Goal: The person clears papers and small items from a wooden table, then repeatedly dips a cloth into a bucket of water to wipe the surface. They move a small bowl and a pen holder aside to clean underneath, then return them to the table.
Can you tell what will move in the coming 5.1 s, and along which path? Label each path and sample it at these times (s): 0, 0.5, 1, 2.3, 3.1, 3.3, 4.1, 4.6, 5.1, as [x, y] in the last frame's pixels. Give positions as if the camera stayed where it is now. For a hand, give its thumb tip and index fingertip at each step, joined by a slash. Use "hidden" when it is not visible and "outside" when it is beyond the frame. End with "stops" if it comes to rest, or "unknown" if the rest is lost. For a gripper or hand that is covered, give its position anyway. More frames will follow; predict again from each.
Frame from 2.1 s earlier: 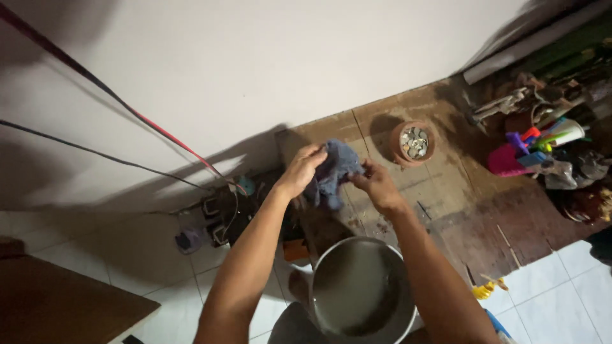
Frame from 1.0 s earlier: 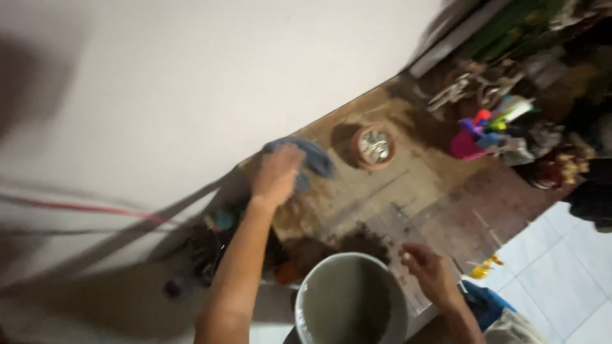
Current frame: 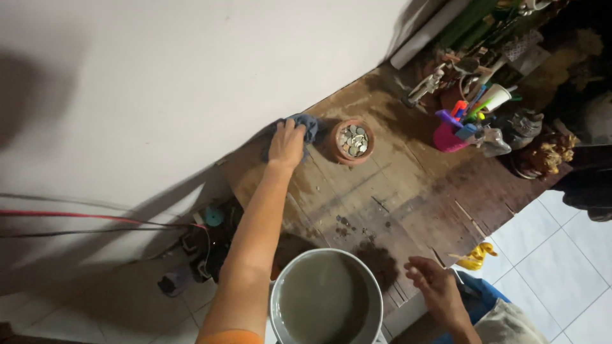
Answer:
blue-grey cloth: [300, 128] [273, 121] [312, 104] [286, 202] [331, 302] [327, 294] [324, 298] [321, 293] [326, 284]
left hand: [293, 137]/[300, 127] [264, 134]/[270, 122] [302, 119]/[307, 108] [280, 234]/[283, 226] [324, 318]/[325, 305] [322, 316]/[321, 294] [314, 313]/[313, 298] [309, 299]/[310, 288] [310, 291]/[313, 274]
right hand: [412, 269]/[409, 260] [408, 254]/[404, 247] [426, 272]/[419, 264] [403, 272]/[398, 264] [341, 297]/[340, 274] [343, 279]/[356, 290] [331, 305]/[337, 289] [326, 288]/[333, 286] [319, 299]/[328, 271]

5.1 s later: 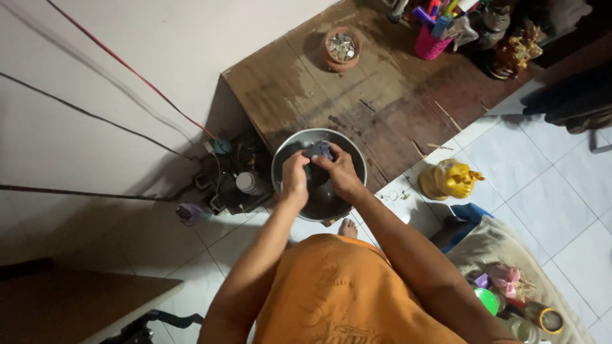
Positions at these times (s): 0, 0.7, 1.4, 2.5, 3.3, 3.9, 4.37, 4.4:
blue-grey cloth: [319, 152] [316, 162] [311, 151] [312, 146] [349, 90] [360, 75] [339, 75] [339, 74]
left hand: [306, 158]/[308, 150] [301, 145]/[309, 147] [301, 138]/[315, 152] [304, 137]/[293, 136] [342, 67]/[339, 63] [343, 59]/[343, 62] [321, 65]/[323, 70] [319, 62]/[322, 67]
right hand: [313, 157]/[320, 141] [304, 157]/[312, 162] [311, 134]/[307, 152] [327, 115]/[318, 114] [359, 92]/[355, 96] [372, 102]/[382, 103] [373, 101]/[376, 102] [372, 97]/[376, 98]

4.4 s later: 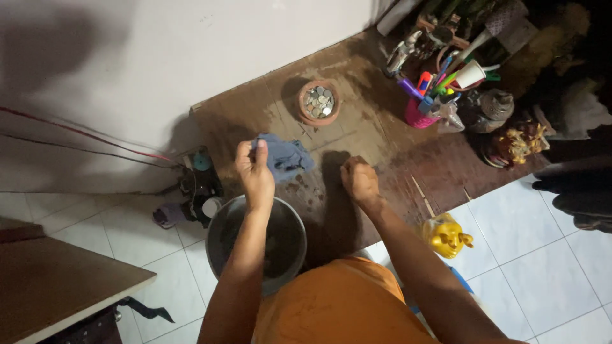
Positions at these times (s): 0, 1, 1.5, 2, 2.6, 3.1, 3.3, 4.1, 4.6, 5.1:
blue-grey cloth: [285, 158] [277, 157] [313, 157] [347, 138] [353, 125] [324, 144] [345, 122] [353, 136] [378, 158] [405, 209]
small clay bowl of coins: [318, 103] [318, 103] [318, 103] [323, 105] [302, 81] [274, 94] [278, 94] [286, 107] [295, 114] [315, 118]
left hand: [263, 143]/[266, 148] [257, 145]/[261, 151] [295, 130]/[297, 136] [313, 107]/[304, 113] [295, 84]/[290, 92] [267, 98]/[264, 104] [268, 99]/[265, 104] [277, 112]/[273, 116] [287, 121]/[281, 126] [307, 125]/[300, 128]
right hand: [340, 165]/[345, 166] [328, 131]/[333, 136] [333, 140]/[332, 137] [333, 150]/[342, 133] [332, 135]/[352, 109] [306, 183]/[292, 159] [322, 147]/[331, 109] [315, 164]/[329, 123] [342, 179]/[357, 146] [392, 231]/[383, 218]

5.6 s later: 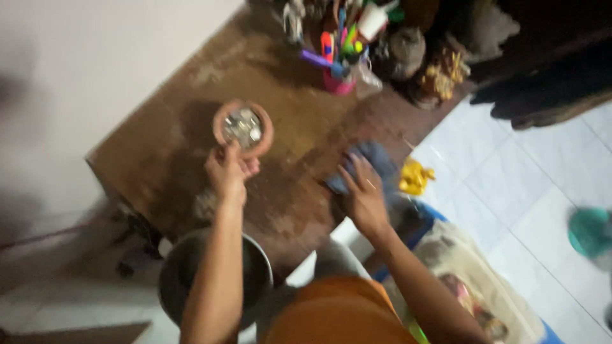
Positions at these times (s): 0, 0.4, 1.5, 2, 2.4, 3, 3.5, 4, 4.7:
blue-grey cloth: [366, 167] [356, 128] [295, 186] [290, 217] [302, 257] [287, 254] [263, 218] [190, 250] [299, 304]
small clay bowl of coins: [243, 128] [271, 132] [280, 132] stops
round metal water basin: [216, 280] [216, 280] [216, 280] [220, 281] [218, 268] [166, 184] [156, 161] [150, 165] [150, 165]
left hand: [239, 139]/[232, 141] [265, 143]/[257, 145] [239, 188]/[234, 173] [183, 267]/[182, 245] [172, 274]/[177, 267] [137, 215]/[137, 208] [123, 192]/[122, 184] [107, 235]/[124, 241] [188, 257]/[194, 250]
right hand: [349, 194]/[342, 167] [356, 159]/[345, 140] [296, 217]/[282, 187] [263, 271]/[257, 233] [305, 236]/[302, 230] [294, 238]/[281, 242] [251, 247]/[256, 224] [158, 253]/[161, 228] [299, 306]/[299, 287]

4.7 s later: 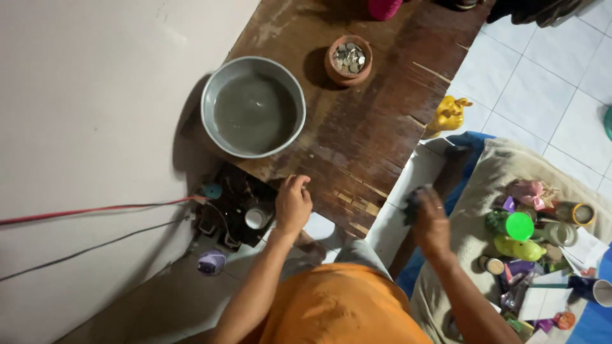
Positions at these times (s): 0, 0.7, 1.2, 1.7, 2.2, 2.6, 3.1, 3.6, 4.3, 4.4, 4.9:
blue-grey cloth: [415, 204] [374, 134] [381, 99] [461, 94] [360, 154] [327, 139] [342, 158] [215, 98] [326, 163] [328, 155] [270, 22]
round metal water basin: [253, 107] [253, 107] [253, 107] [253, 107] [253, 107] [249, 109] [218, 111] [189, 174] [224, 165] [224, 168] [237, 190]
left hand: [304, 188]/[308, 179] [281, 179]/[273, 175] [303, 185]/[296, 179] [302, 169]/[295, 168] [257, 144]/[254, 155] [256, 150]/[241, 144] [212, 170]/[198, 165] [183, 230]/[191, 234] [216, 216]/[215, 212] [218, 218]/[220, 217] [246, 240]/[245, 241]
right hand: [416, 207]/[410, 189] [361, 143]/[362, 126] [360, 105]/[379, 78] [448, 102]/[460, 88] [353, 169]/[346, 153] [303, 145]/[300, 124] [355, 147]/[341, 154] [202, 123]/[196, 100] [347, 190]/[343, 179] [352, 167]/[350, 170] [256, 22]/outside

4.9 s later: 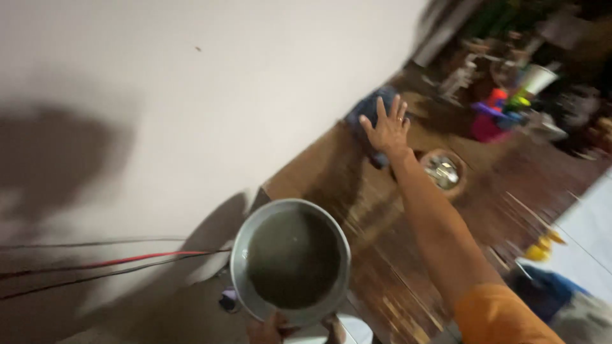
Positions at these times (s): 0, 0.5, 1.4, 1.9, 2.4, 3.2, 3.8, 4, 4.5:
blue-grey cloth: [373, 119] [310, 188] [293, 181] [315, 244] [484, 343] [362, 164] [503, 303] [421, 282] [497, 313]
round metal water basin: [291, 263] [274, 265] [260, 253] [252, 277] [281, 251] [299, 217] [323, 197] [321, 196] [335, 206]
left hand: [281, 316]/[280, 316] [274, 328]/[279, 320] [259, 315]/[255, 311] [257, 333]/[257, 317] [277, 305]/[276, 300] [300, 249]/[281, 248] [316, 237]/[300, 226] [314, 236]/[297, 224] [329, 248]/[311, 231]
right hand: [361, 117]/[379, 99] [305, 226]/[294, 204] [300, 203]/[292, 195] [333, 277]/[321, 260] [495, 328]/[489, 333] [366, 177]/[361, 166] [498, 317]/[491, 305] [410, 293]/[407, 280] [497, 322]/[499, 321]

